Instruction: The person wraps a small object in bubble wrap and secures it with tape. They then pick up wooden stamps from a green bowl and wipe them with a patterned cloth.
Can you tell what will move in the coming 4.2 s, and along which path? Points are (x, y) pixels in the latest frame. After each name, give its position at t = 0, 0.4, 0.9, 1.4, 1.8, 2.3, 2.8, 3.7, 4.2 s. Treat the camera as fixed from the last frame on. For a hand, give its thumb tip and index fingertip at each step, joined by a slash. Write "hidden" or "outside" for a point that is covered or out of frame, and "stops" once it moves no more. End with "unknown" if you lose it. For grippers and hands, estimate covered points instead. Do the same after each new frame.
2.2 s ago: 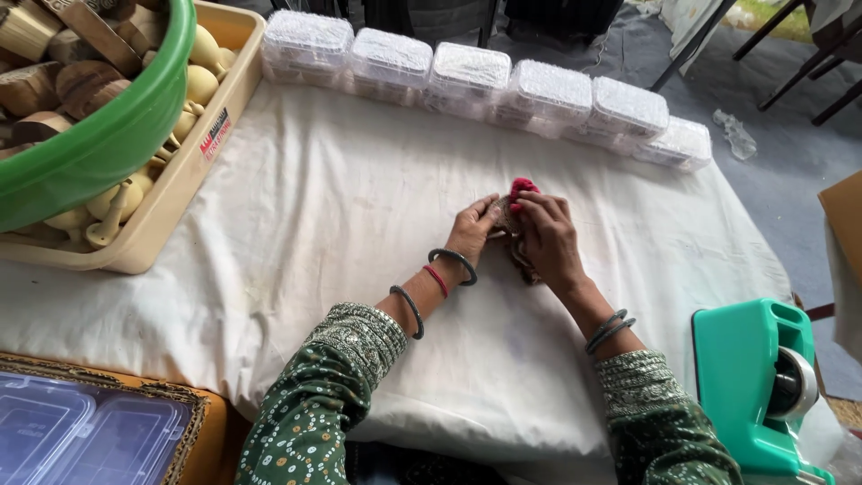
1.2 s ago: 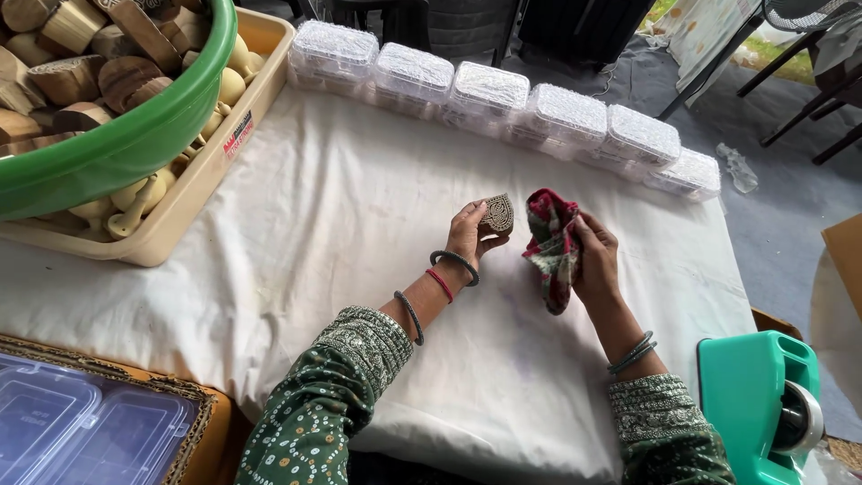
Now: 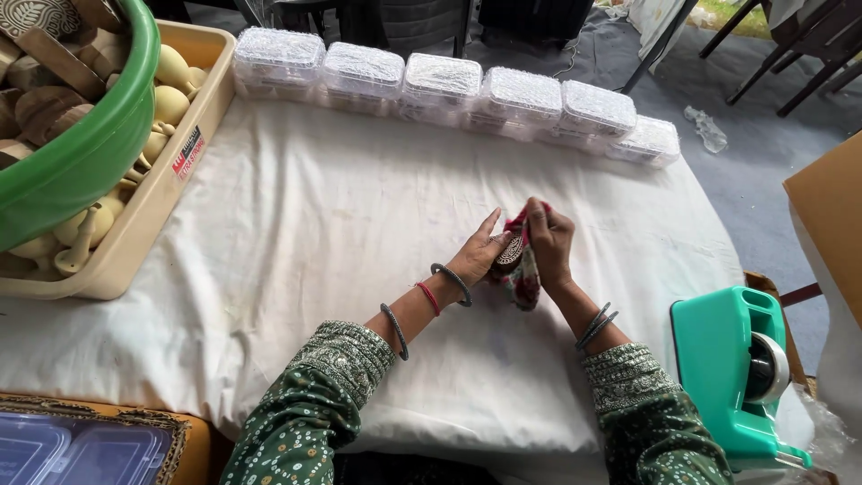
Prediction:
red patterned cloth: (527, 259) (495, 226) (528, 221) (504, 223) (497, 235) (479, 228) (475, 238) (503, 251) (526, 238)
heart-shaped carved wooden stamp: (506, 252) (480, 215) (500, 218) (490, 224) (486, 232) hidden hidden (487, 224) (493, 221)
left hand: (509, 233)/(498, 213) (467, 209)/(482, 206) (506, 222)/(504, 215) (488, 206)/(481, 210) (479, 201)/(494, 212) (457, 197)/(485, 222) (458, 197)/(487, 218) (474, 201)/(489, 212) (483, 208)/(495, 209)
right hand: (531, 204)/(525, 225) (473, 238)/(490, 204) (526, 211)/(524, 211) (490, 238)/(503, 217) (504, 232)/(499, 206) (485, 249)/(482, 224) (484, 252)/(478, 229) (502, 241)/(500, 204) (538, 207)/(537, 202)

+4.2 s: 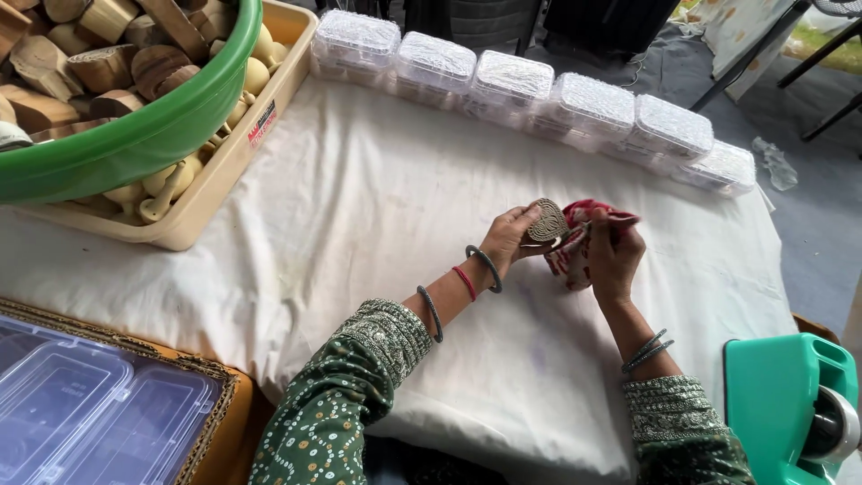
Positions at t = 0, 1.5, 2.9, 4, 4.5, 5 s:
red patterned cloth: (576, 242) (571, 256) (602, 286) (554, 248) (562, 255) (560, 254)
heart-shaped carved wooden stamp: (544, 222) (520, 218) (630, 240) (637, 240) stops
left hand: (537, 208)/(547, 211) (506, 194)/(523, 200) (564, 277)/(563, 248) (650, 345)/(672, 304) unknown
right hand: (594, 213)/(592, 208) (584, 245)/(580, 224) (623, 254)/(637, 220) (567, 274)/(572, 252) (579, 258)/(585, 240) (571, 258)/(576, 238)

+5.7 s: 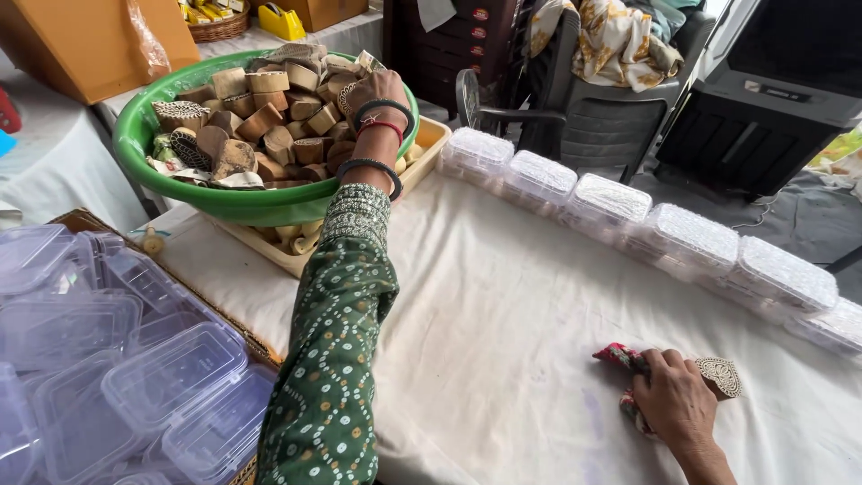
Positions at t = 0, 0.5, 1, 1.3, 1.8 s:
red patterned cloth: (628, 370) (631, 371) (657, 374) (647, 351) (604, 359)
round floral carved wooden stamp: hidden (411, 74) (591, 329) (591, 344) hidden
left hand: (392, 90)/(388, 92) (402, 76)/(398, 66) (581, 314)/(594, 310) (592, 349)/(596, 325) (595, 361)/(601, 301)
right hand: (638, 377)/(648, 359) (642, 376)/(650, 358) (685, 359)/(677, 340) (671, 360)/(677, 329) (609, 361)/(608, 344)

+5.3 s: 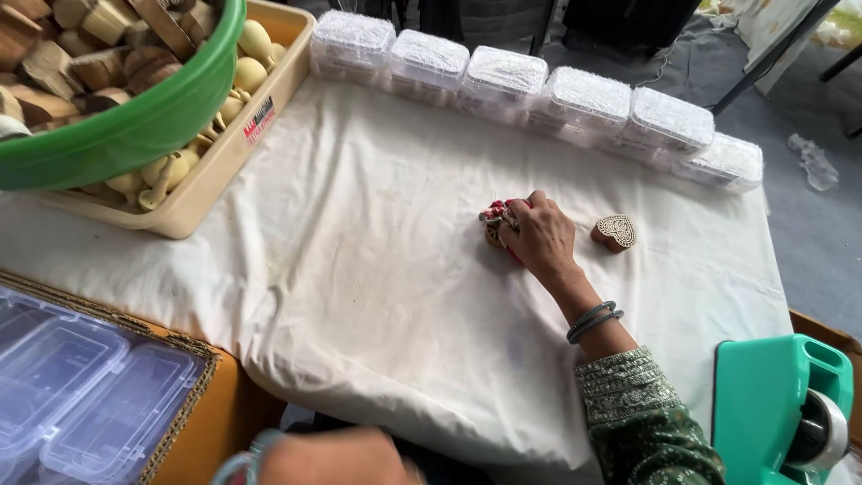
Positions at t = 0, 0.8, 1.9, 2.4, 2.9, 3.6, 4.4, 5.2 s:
red patterned cloth: (500, 217) (494, 223) (519, 220) (502, 215) (511, 217) (494, 226) (514, 234) (503, 231)
round floral carved wooden stamp: (494, 233) (484, 227) (493, 226) (493, 225) (495, 222) (494, 221) (491, 205) (485, 207)
right hand: (503, 225)/(513, 207) (490, 224)/(497, 214) (513, 226)/(521, 214) (501, 219)/(508, 212) (506, 223)/(511, 214) (498, 237)/(498, 222) (522, 204)/(517, 202) (497, 218)/(502, 196)

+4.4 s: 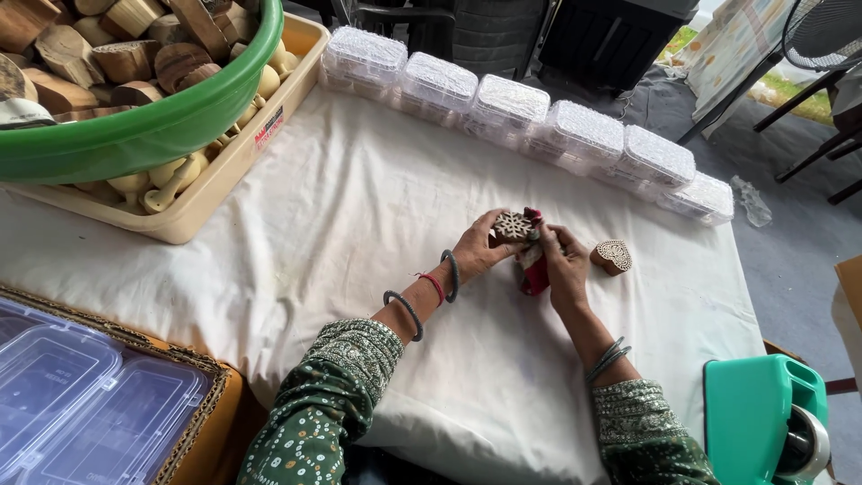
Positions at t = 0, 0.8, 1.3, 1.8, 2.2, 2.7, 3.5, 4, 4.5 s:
red patterned cloth: (535, 259) (526, 255) (534, 246) (539, 244) (533, 257) (532, 256) (535, 227) (528, 227) (516, 232)
round floral carved wooden stamp: (512, 229) (507, 231) (512, 238) (513, 242) (511, 237) (509, 247) (512, 234) (509, 233) (500, 233)
left hand: (524, 251)/(508, 216) (512, 234)/(513, 215) (509, 227)/(509, 216) (512, 236)/(514, 213) (511, 237)/(505, 213) (508, 239)/(495, 204) (507, 234)/(511, 213) (506, 234)/(509, 215) (507, 255)/(508, 213)
right hand: (545, 230)/(537, 228) (523, 242)/(525, 221) (536, 235)/(534, 220) (541, 232)/(537, 224) (537, 238)/(532, 230) (532, 246)/(530, 232) (532, 250)/(528, 232) (519, 250)/(522, 218) (513, 252)/(511, 236)

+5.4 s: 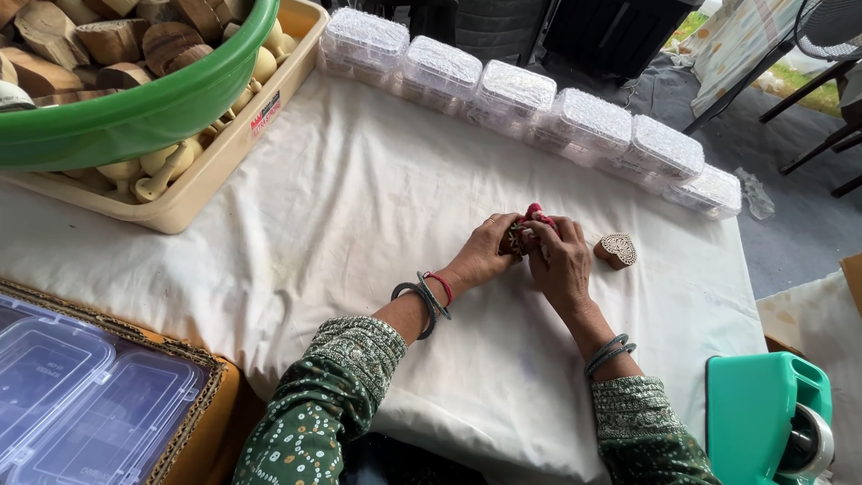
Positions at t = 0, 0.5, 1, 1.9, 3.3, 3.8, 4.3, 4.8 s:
red patterned cloth: (535, 222) (537, 223) (537, 225) (539, 221) (559, 261) (558, 259) (558, 258) (551, 259)
round floral carved wooden stamp: (513, 238) (515, 239) (514, 239) (518, 237) (547, 230) (549, 227) (546, 227) (537, 229)
left hand: (520, 258)/(521, 218) (517, 257)/(521, 219) (517, 259)/(521, 219) (526, 257)/(526, 218) (550, 242)/(551, 213) (549, 241)/(547, 211) (548, 248)/(546, 212) (540, 244)/(548, 206)
right hand: (527, 241)/(528, 224) (529, 241)/(530, 222) (534, 244)/(534, 225) (536, 235)/(539, 220) (577, 218)/(566, 212) (578, 218)/(569, 212) (573, 218)/(564, 215) (566, 218)/(554, 214)

